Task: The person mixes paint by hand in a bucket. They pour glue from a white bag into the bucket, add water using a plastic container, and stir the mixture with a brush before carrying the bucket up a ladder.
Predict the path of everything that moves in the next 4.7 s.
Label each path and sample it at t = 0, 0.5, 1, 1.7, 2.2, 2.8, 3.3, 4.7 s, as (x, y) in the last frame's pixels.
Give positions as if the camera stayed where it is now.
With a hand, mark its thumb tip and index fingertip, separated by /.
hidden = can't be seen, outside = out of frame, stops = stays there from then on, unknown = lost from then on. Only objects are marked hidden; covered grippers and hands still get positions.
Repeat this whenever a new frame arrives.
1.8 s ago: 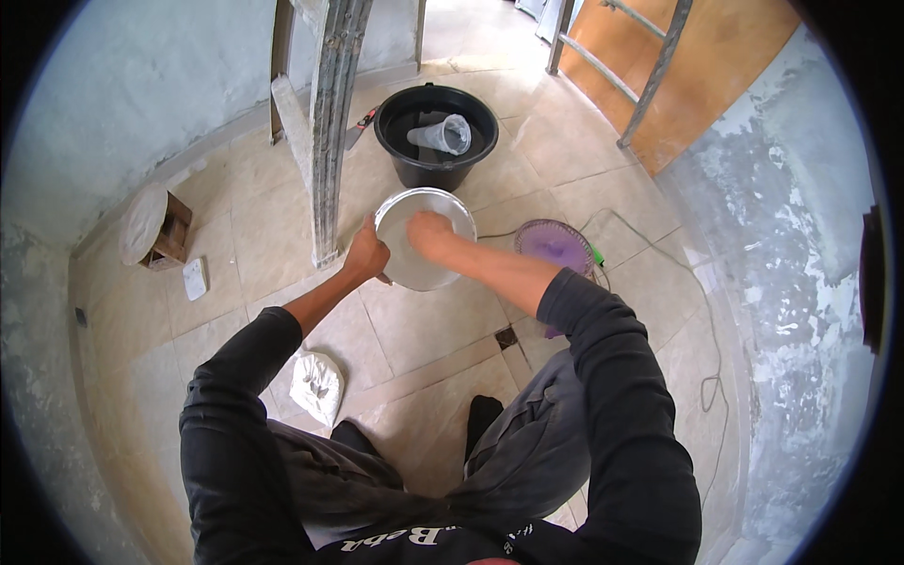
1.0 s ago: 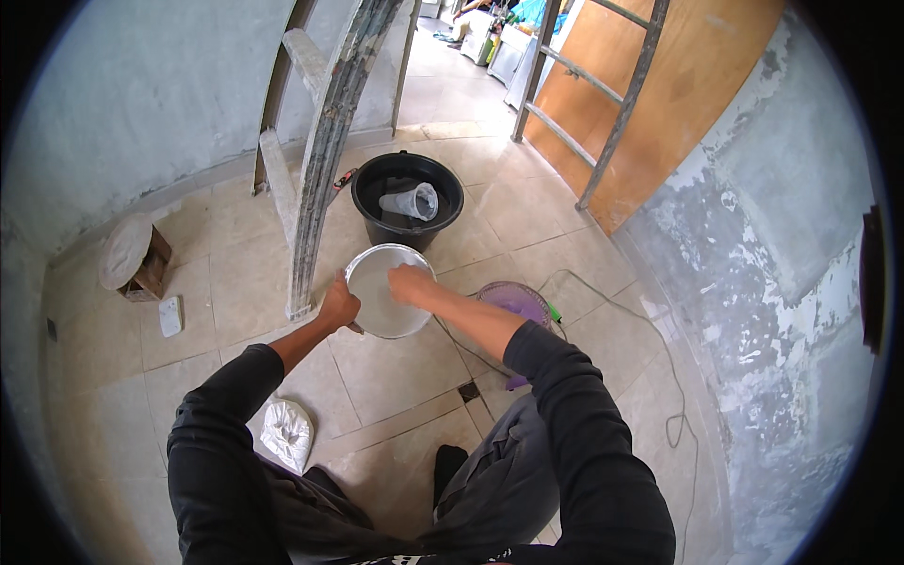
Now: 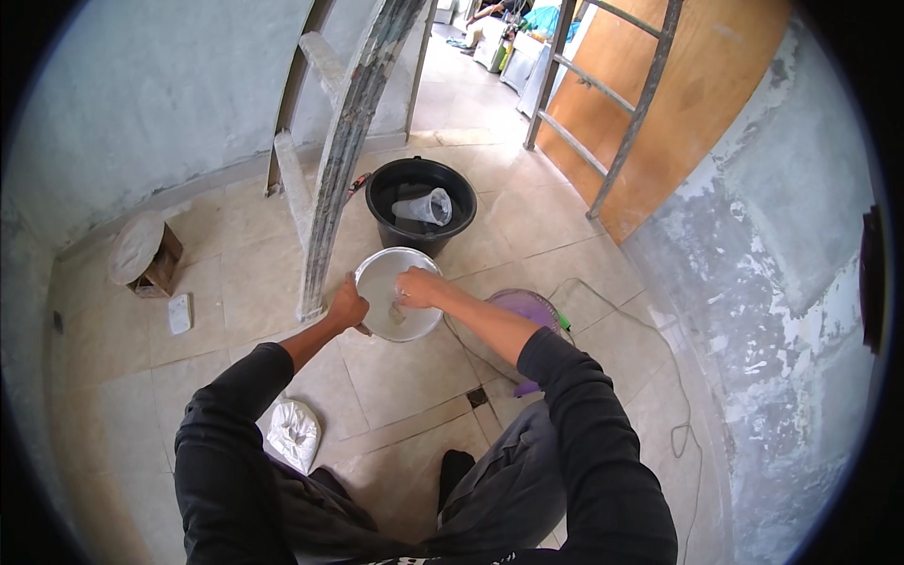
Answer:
paintbrush with red-tipped handle: (398, 308) (396, 312) (389, 309) (397, 310) (392, 277) (368, 284) (358, 290) (354, 282)
left hand: (360, 302)/(354, 276) (365, 305)/(362, 277) (360, 300)/(357, 273) (363, 302)/(360, 277) (373, 301)/(354, 274) (374, 288)/(363, 272) (366, 287)/(356, 275) (357, 282)/(341, 271)
right hand: (402, 299)/(409, 294) (399, 311)/(404, 312) (396, 308)/(401, 306) (399, 308)/(405, 307) (391, 278)/(401, 271) (378, 276)/(379, 270) (438, 214)/(447, 202) (433, 222)/(438, 209)

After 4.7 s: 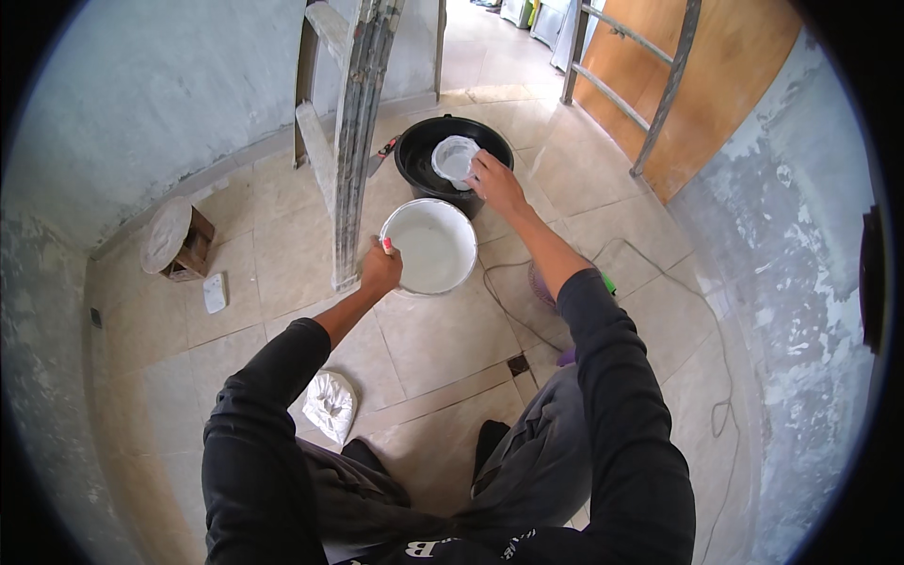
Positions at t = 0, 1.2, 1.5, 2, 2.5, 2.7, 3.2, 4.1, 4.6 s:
paintbrush with red-tipped handle: (388, 247) (384, 239) (383, 239) (382, 239) (385, 243) (393, 248) (400, 254) (440, 241) (433, 272)
clear plastic cup: (456, 161) (449, 187) (448, 188) (448, 188) (455, 176) (461, 169) (434, 157) stops
left hand: (392, 248)/(375, 237) (391, 246)/(378, 244) (391, 246)/(376, 242) (390, 247)/(375, 243) (391, 249)/(377, 245) (396, 250)/(382, 243) (402, 251)/(388, 242) (407, 270)/(395, 259) (403, 274)/(394, 261)
right hand: (468, 181)/(472, 167) (473, 202)/(470, 197) (472, 204)/(470, 200) (471, 206)/(468, 201) (472, 199)/(474, 187) (472, 192)/(478, 178) (430, 226)/(429, 208) (439, 247)/(448, 239) (435, 279)/(440, 279)

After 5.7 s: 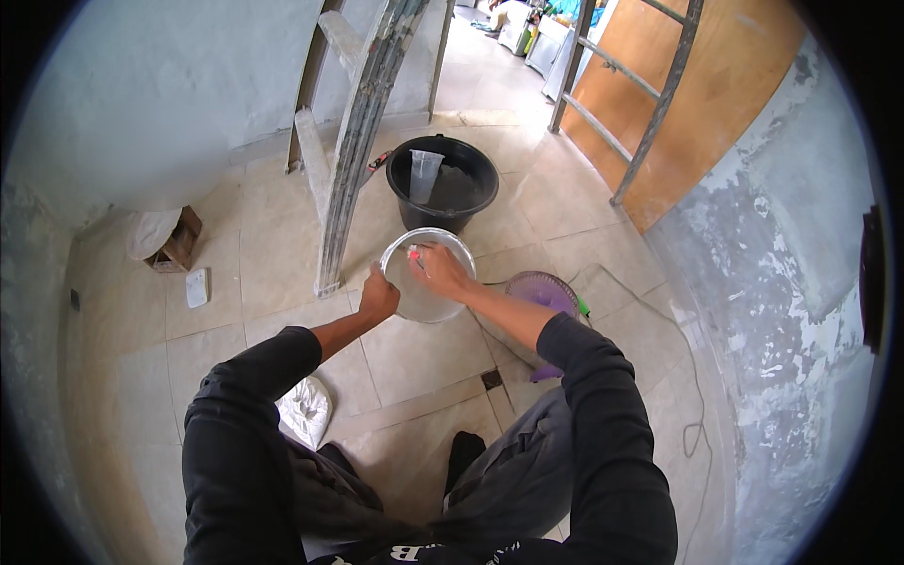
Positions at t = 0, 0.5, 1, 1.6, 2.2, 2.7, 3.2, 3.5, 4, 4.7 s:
white paint bucket: (428, 274) (425, 275) (427, 272) (437, 278) (429, 277) (432, 281) (423, 293) stops
paintbrush with red-tipped handle: (417, 257) (411, 283) (411, 293) (426, 295) (415, 292) (410, 288) (404, 285) (404, 294) (413, 295) (425, 297)
right hand: (411, 261)/(415, 260) (420, 280)/(426, 278) (418, 297)/(423, 295) (426, 295)/(432, 287) (420, 293)/(427, 292) (435, 292)/(439, 285) (405, 288)/(419, 291) (403, 291)/(423, 293) (431, 302)/(430, 295) (429, 285)/(442, 281)

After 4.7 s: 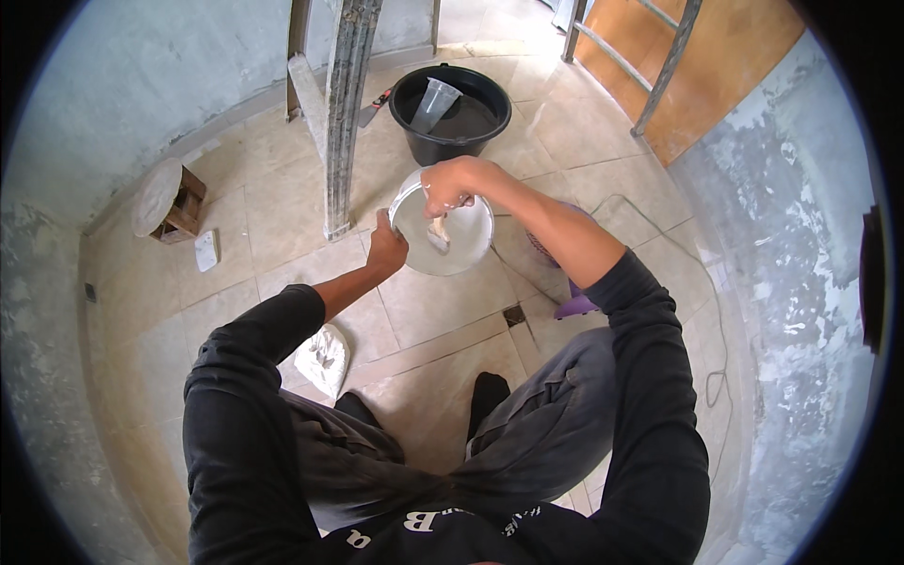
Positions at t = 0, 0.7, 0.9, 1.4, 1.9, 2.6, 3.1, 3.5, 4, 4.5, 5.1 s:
paintbrush with red-tipped handle: (438, 230) (445, 225) (445, 231) (434, 221) (425, 213) (427, 203) (429, 195) (429, 192) (429, 189) (430, 200) (432, 212)
right hand: (441, 217)/(455, 211) (451, 210)/(463, 207) (448, 213)/(461, 212) (448, 219)/(451, 214) (427, 217)/(436, 219) (444, 224)/(449, 216) (437, 210)/(439, 210) (440, 235)/(444, 233) (429, 203)/(436, 205) (450, 231)/(452, 229) (445, 225)/(439, 214)

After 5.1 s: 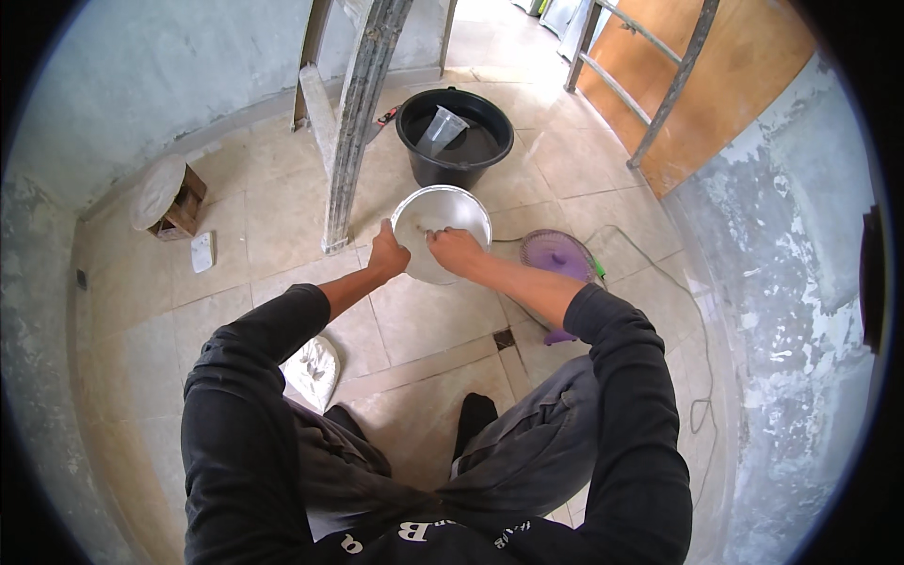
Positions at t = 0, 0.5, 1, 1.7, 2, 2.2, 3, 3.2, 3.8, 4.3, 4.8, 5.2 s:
paintbrush with red-tipped handle: (428, 233) (432, 213) (457, 223) (429, 238) (429, 250) (437, 253) (433, 254) (432, 254) (436, 224) (437, 240) (434, 250) (430, 244)
right hand: (440, 246)/(434, 235) (439, 232)/(436, 225) (453, 244)/(454, 245) (430, 237)/(439, 239) (435, 249)/(443, 249) (446, 253)/(450, 251) (445, 259)/(446, 260) (433, 254)/(442, 255) (439, 232)/(443, 224) (443, 244)/(448, 241) (440, 252)/(442, 249) (434, 251)/(435, 248)

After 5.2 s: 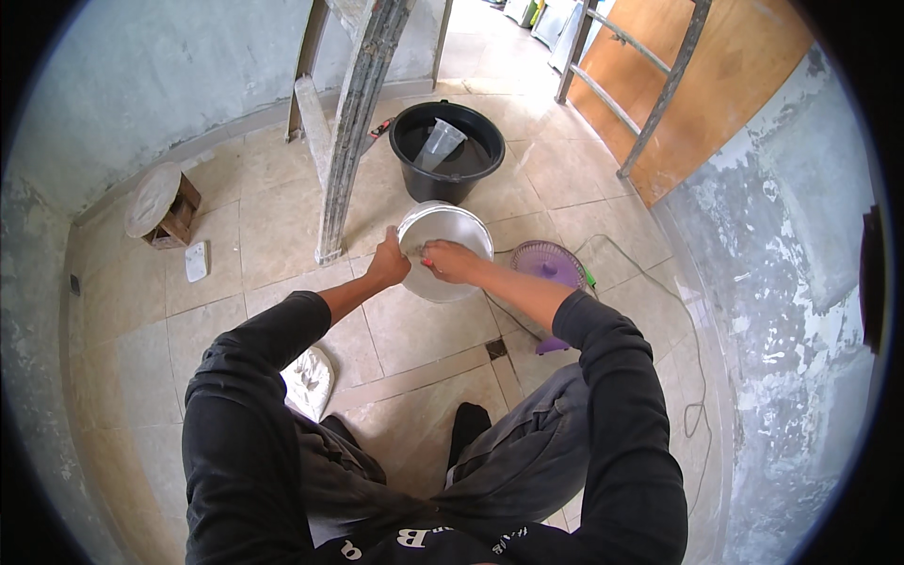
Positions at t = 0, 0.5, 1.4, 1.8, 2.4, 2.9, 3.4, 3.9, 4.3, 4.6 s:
white paint bucket: (445, 251) (442, 245) (439, 249) (506, 173) hidden hidden hidden hidden hidden hidden
paintbrush with red-tipped handle: (422, 256) (450, 232) (435, 242) (529, 168) hidden hidden hidden hidden hidden hidden
left hand: (403, 254)/(398, 234) (404, 254)/(395, 235) (403, 255)/(395, 235) (426, 159)/(434, 145) unknown
right hand: (426, 262)/(427, 259) (439, 251)/(445, 248) (440, 240)/(447, 238) (538, 192)/(547, 192) unknown

